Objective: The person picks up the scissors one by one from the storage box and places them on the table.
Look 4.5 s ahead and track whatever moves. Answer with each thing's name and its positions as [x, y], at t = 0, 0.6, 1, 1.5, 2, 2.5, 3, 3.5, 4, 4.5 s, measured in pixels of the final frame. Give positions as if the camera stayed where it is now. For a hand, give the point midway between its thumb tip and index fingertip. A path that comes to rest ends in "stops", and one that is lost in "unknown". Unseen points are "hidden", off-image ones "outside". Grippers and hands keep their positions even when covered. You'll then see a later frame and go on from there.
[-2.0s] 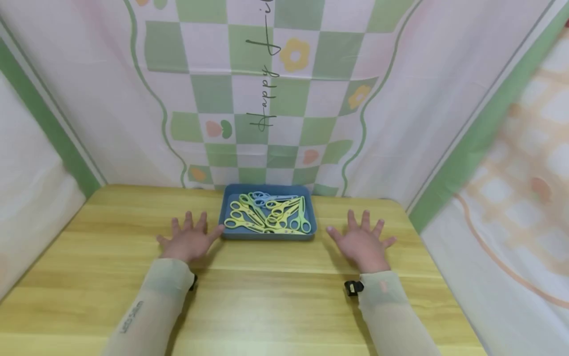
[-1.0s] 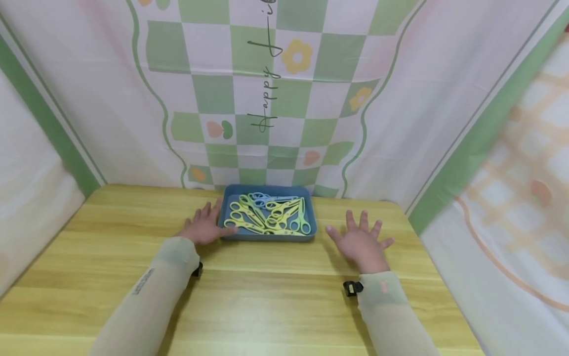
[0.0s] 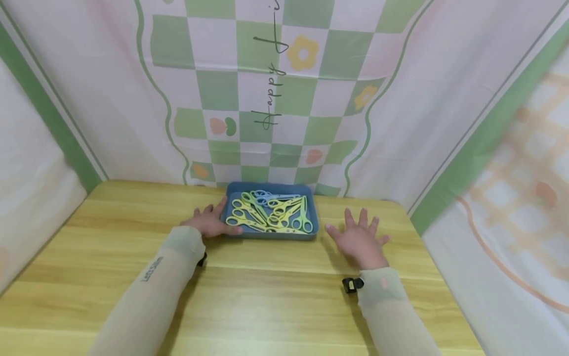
right hand: [349, 216] [330, 205] [322, 210] [318, 220] [321, 220] [319, 224] [319, 225] [318, 224] [322, 224] [324, 222]

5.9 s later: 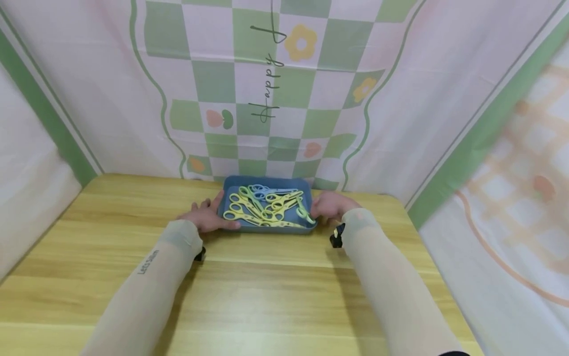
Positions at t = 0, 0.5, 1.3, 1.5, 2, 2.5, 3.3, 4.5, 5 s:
light green scissors: [303, 212] [312, 210] [333, 218] [337, 223] [347, 235] [356, 242] [367, 247] [383, 254] [383, 254]
right hand: [326, 217] [330, 217] [355, 228] [358, 232] [369, 243] [376, 249] [389, 255] [408, 262] [410, 263]

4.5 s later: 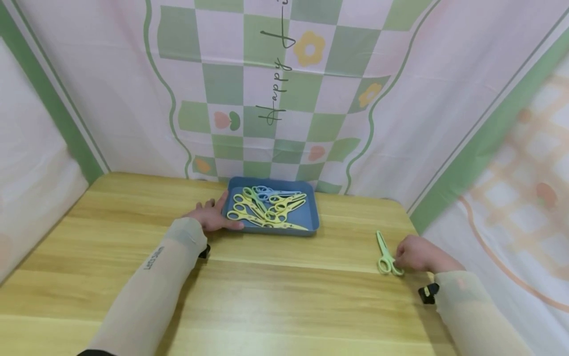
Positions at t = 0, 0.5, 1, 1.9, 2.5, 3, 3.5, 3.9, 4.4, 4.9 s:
right hand: [410, 266] [411, 266] [409, 265] [406, 256] [393, 233] [342, 196] [304, 211] [297, 218] [295, 212] [294, 204]

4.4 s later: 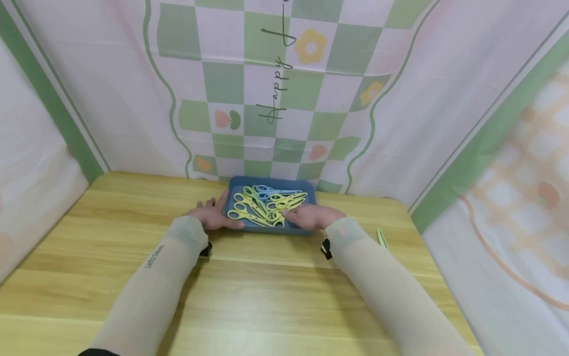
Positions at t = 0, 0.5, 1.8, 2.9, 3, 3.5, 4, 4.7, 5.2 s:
yellow scissors: [278, 220] [281, 216] [281, 215] [283, 216] [283, 216] [282, 218] [287, 217] [289, 215] [292, 210]
right hand: [296, 211] [295, 204] [297, 216] [300, 219] [300, 219] [300, 219] [308, 218] [311, 217] [314, 214]

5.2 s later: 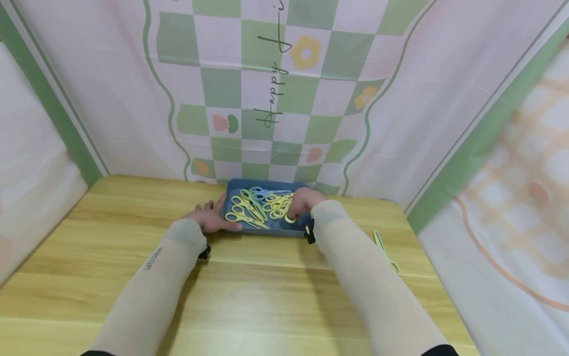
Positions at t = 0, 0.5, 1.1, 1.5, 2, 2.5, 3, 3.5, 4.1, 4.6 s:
yellow scissors: [289, 212] [297, 203] [324, 208] [338, 217] [348, 238] [354, 251] [358, 253] [359, 253] [361, 253] [355, 241]
right hand: [310, 215] [323, 205] [346, 211] [360, 223] [372, 245] [378, 257] [382, 259] [382, 260] [383, 260] [376, 250]

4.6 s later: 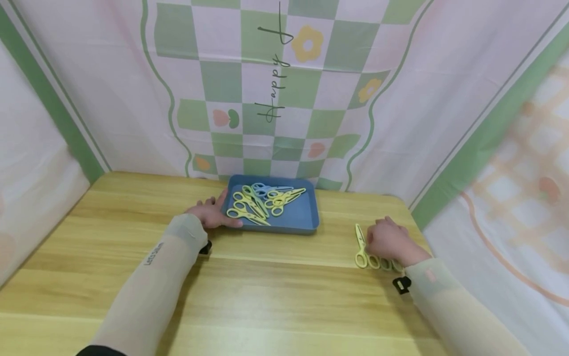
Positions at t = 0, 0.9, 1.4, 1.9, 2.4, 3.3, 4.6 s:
yellow scissors: [284, 196] [284, 196] [284, 196] [284, 196] [276, 203] [277, 207] [278, 209]
right hand: [381, 247] [328, 195] [301, 186] [284, 209] [291, 211] [292, 209] [296, 210]

